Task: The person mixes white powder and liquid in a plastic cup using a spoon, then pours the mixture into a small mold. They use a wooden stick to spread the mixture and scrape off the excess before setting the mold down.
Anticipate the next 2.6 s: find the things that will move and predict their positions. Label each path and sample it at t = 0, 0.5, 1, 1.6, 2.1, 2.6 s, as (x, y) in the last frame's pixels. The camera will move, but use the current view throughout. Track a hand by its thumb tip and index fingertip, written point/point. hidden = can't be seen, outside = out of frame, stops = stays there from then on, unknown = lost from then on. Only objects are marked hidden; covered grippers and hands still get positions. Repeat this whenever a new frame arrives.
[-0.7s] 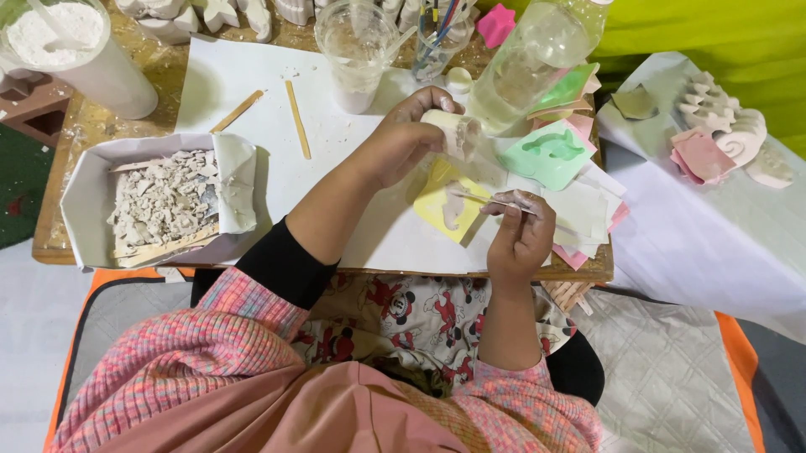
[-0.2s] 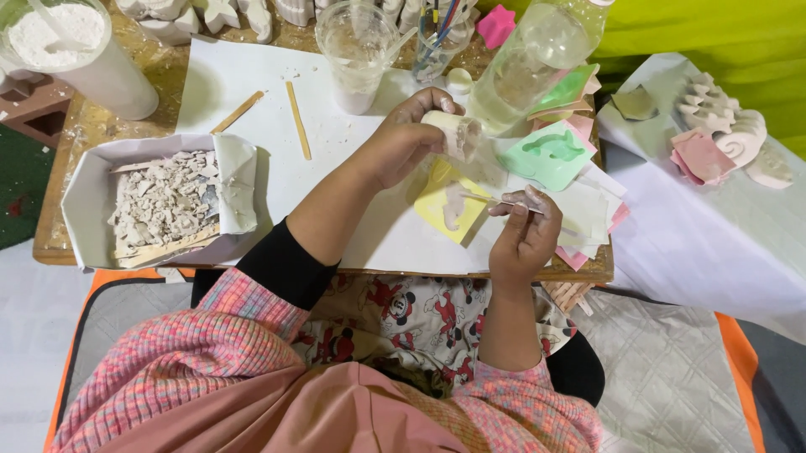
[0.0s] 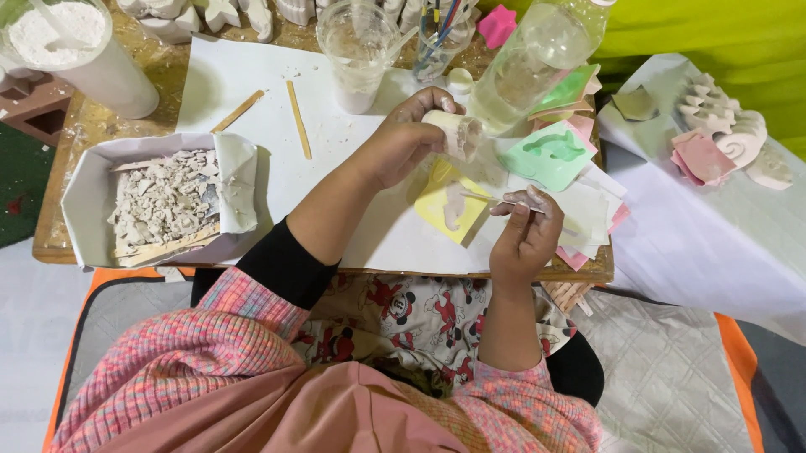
right hand: (524, 205)/(531, 189) (529, 205)/(537, 189) (531, 205)/(539, 192) (551, 221)/(561, 209) (523, 208)/(527, 195) (517, 211)/(518, 198)

